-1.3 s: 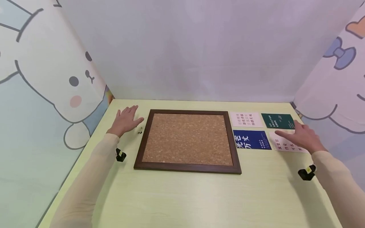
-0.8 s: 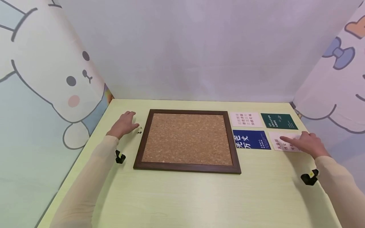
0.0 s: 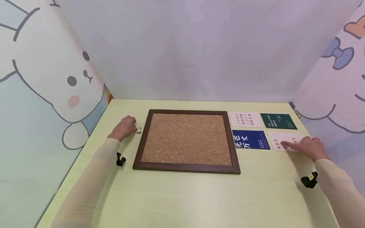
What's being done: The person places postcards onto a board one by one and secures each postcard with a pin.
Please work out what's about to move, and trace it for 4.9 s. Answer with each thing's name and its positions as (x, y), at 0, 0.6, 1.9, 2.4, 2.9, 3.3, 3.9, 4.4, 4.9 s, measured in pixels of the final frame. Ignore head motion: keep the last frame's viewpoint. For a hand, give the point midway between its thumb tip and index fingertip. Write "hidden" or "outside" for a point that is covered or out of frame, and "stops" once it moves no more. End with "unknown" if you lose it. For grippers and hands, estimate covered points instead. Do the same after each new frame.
right hand: (301, 147) (300, 147) (306, 146) (309, 144) unknown

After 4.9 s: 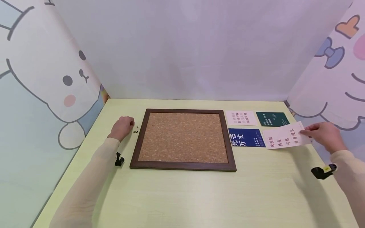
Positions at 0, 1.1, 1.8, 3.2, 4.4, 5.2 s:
pale pink postcard with red text: (285, 137) (285, 132) (276, 125) (239, 116) (207, 111) (188, 114)
left hand: (129, 126) (129, 124) (128, 123) (130, 120) stops
right hand: (308, 133) (308, 127) (295, 122) (255, 111) (222, 107) (201, 110)

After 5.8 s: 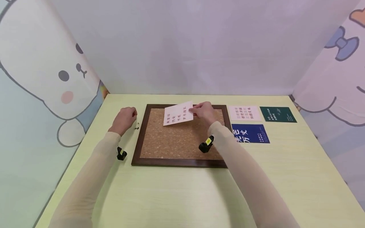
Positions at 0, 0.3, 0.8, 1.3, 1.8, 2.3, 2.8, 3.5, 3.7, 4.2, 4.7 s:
pale pink postcard with red text: (179, 114) (175, 115) (172, 116) (170, 116) stops
left hand: (133, 116) (133, 115) (134, 115) (138, 113) (144, 112) (146, 111) (149, 110) (154, 109) stops
right hand: (191, 111) (187, 112) (184, 113) (183, 114) (182, 115) stops

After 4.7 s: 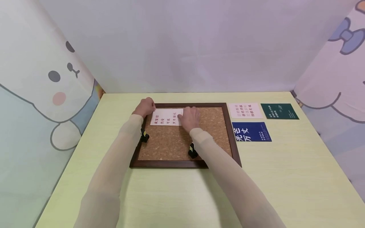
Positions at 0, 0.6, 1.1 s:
right hand: (181, 117) (215, 108) (248, 108)

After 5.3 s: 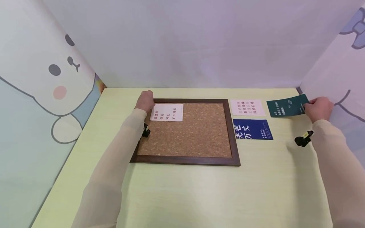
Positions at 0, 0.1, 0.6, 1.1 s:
right hand: (312, 106) (313, 106) (311, 98) (310, 93)

